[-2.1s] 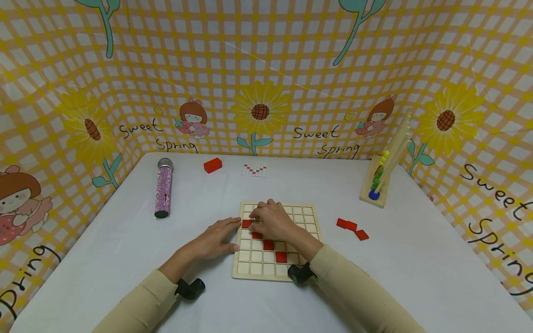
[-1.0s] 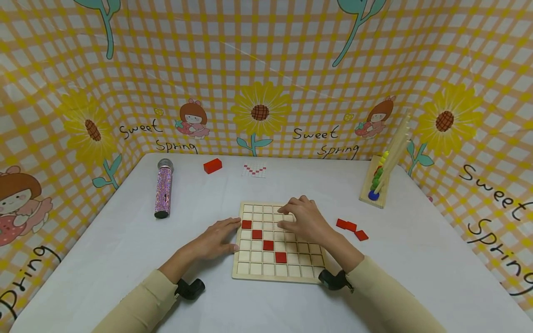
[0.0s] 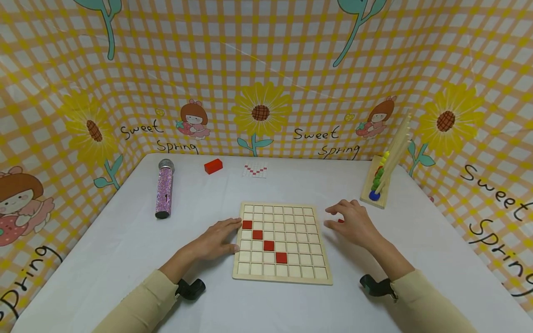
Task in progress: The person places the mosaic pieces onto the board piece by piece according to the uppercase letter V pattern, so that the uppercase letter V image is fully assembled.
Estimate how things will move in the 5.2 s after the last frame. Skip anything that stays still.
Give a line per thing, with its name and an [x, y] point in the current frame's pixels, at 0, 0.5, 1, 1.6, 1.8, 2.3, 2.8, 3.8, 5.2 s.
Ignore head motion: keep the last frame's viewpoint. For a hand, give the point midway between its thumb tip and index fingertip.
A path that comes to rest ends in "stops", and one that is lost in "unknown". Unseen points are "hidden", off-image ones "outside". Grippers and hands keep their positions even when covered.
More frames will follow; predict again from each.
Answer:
red square mosaic tile: [342, 223] [342, 223] [342, 223] [342, 223] [342, 223] [342, 223] [341, 223] [325, 227] [299, 243]
right hand: [338, 216] [351, 218] [355, 221] [357, 224] [357, 224] [358, 224] [357, 223] [343, 227] [315, 242]

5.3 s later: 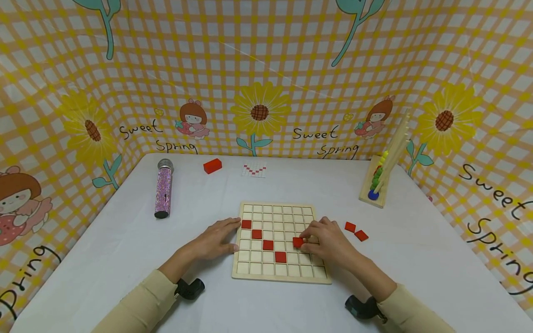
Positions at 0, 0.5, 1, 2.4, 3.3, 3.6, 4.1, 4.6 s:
right hand: [314, 242] [310, 244] [308, 245] [320, 237] [346, 224] [351, 224] [357, 224] [361, 227]

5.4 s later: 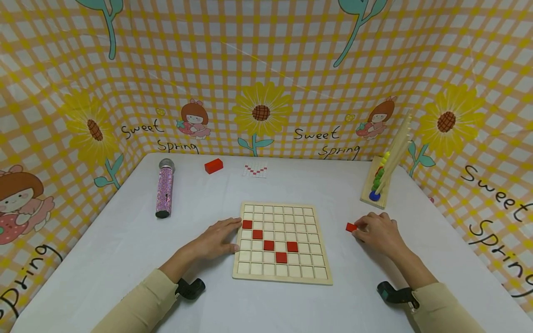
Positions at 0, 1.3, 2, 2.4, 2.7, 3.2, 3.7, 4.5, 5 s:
red square mosaic tile: [351, 227] [335, 227] [315, 233] [308, 235] [305, 235] stops
right hand: [367, 229] [352, 227] [333, 233] [325, 235] [322, 234] [320, 235] [319, 236] [321, 234] [333, 232]

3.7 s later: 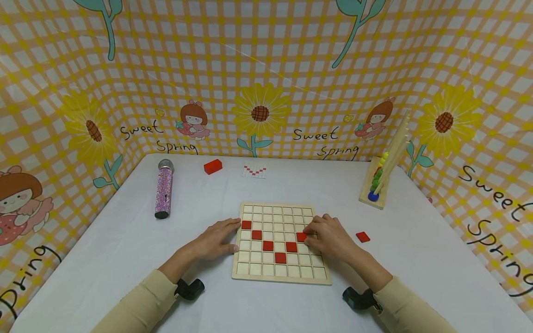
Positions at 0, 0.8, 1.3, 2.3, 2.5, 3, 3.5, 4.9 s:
right hand: [318, 236] [320, 234] [332, 232] [359, 231] [362, 232] [370, 234] [376, 236] [376, 236]

